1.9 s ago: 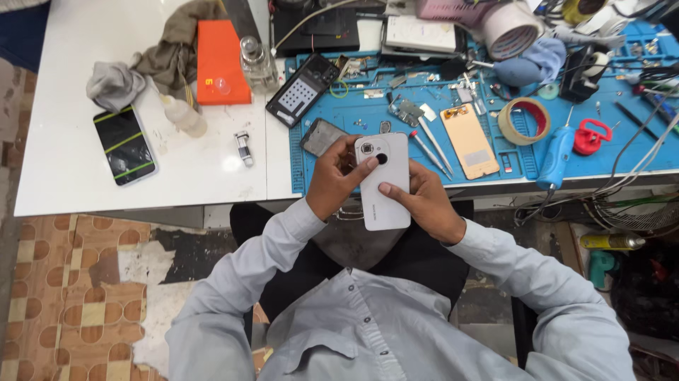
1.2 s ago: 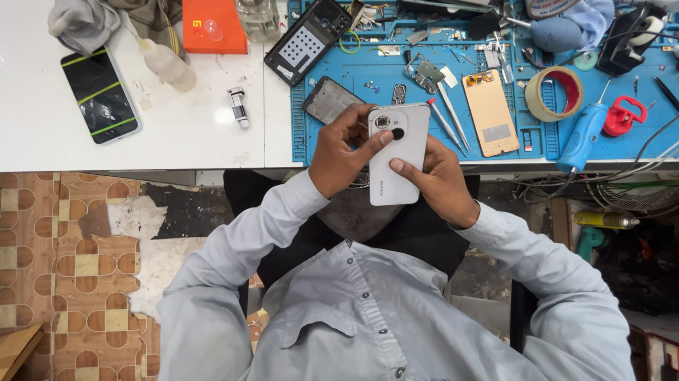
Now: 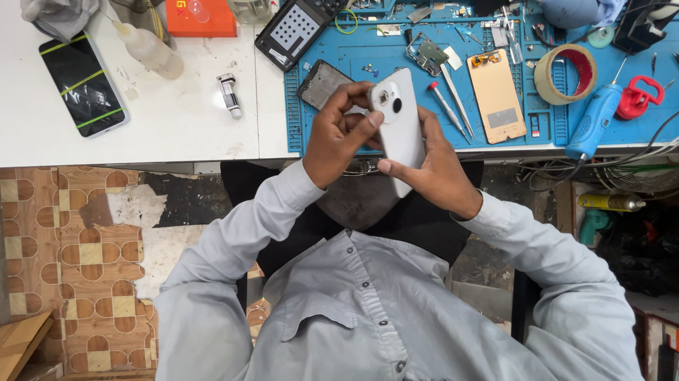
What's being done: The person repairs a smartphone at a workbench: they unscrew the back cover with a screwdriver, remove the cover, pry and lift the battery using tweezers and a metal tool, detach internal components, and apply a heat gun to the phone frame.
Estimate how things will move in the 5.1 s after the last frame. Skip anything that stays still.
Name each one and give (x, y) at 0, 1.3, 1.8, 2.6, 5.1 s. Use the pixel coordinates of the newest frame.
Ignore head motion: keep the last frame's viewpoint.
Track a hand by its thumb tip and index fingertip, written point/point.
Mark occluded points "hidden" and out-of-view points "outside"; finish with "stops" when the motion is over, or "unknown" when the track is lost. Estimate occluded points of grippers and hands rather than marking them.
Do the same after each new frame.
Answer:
white smartphone: (400, 131) (419, 134) (374, 114) hidden hidden
left hand: (376, 116)/(374, 86) (368, 110)/(369, 100) (353, 356)/(397, 269) outside (233, 186)/(220, 195)
right hand: (383, 167)/(408, 107) (453, 118)/(382, 145) (397, 78)/(332, 116) (421, 93)/(354, 137) unknown

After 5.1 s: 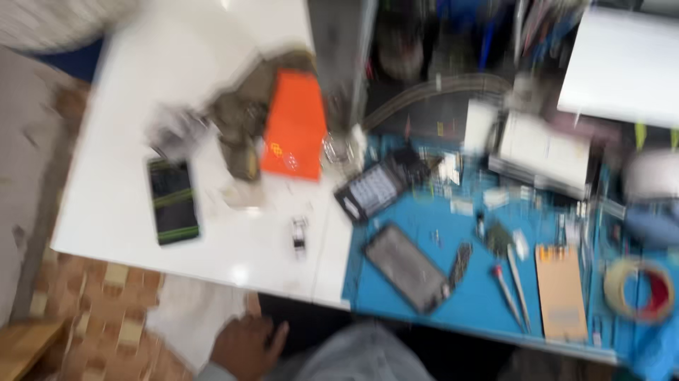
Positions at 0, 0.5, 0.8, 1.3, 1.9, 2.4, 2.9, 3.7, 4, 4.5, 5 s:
grey phone frame: (406, 268) (406, 268) (406, 268) (409, 271) (407, 290) (345, 322) (336, 311) (340, 318) (344, 329) (360, 344) (360, 344)
left hand: (281, 324)/(266, 328) (287, 345)/(268, 356) outside outside outside/(357, 317) outside/(360, 330) (282, 343)/(358, 341) (285, 355)/(358, 348) outside/(351, 353) outside/(364, 373) outside/(372, 366)

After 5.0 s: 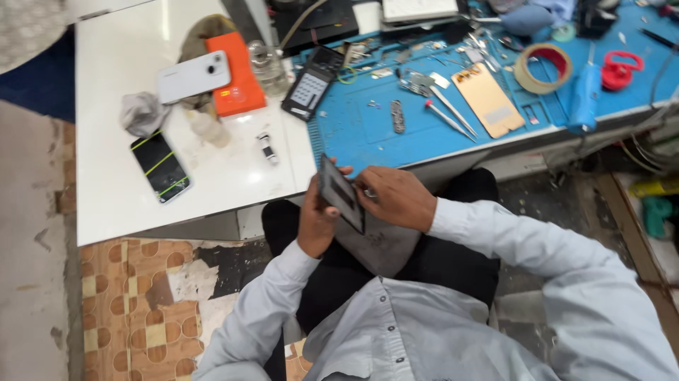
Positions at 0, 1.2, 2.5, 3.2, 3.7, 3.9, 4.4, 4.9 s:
grey phone frame: (342, 194) (347, 194) (362, 189) (340, 199) (336, 205) (327, 208) (310, 198) (313, 198)
blue electric rotary tool: (584, 98) (584, 98) (584, 98) (584, 98) (584, 98) (584, 98) (584, 98) (515, 154)
left hand: (333, 215)/(333, 161) (351, 216)/(340, 162) (348, 198)/(356, 159) (333, 204)/(342, 165) (324, 209)/(337, 169) (304, 208)/(331, 169) (267, 178)/(327, 160) (276, 180)/(329, 167)
right hand: (359, 195)/(364, 186) (359, 199)/(362, 187) (577, 124)/(575, 135) (567, 135)/(564, 139) (568, 136)/(560, 137) (564, 134)/(558, 134) (571, 114)/(576, 109) (526, 132)/(520, 133)

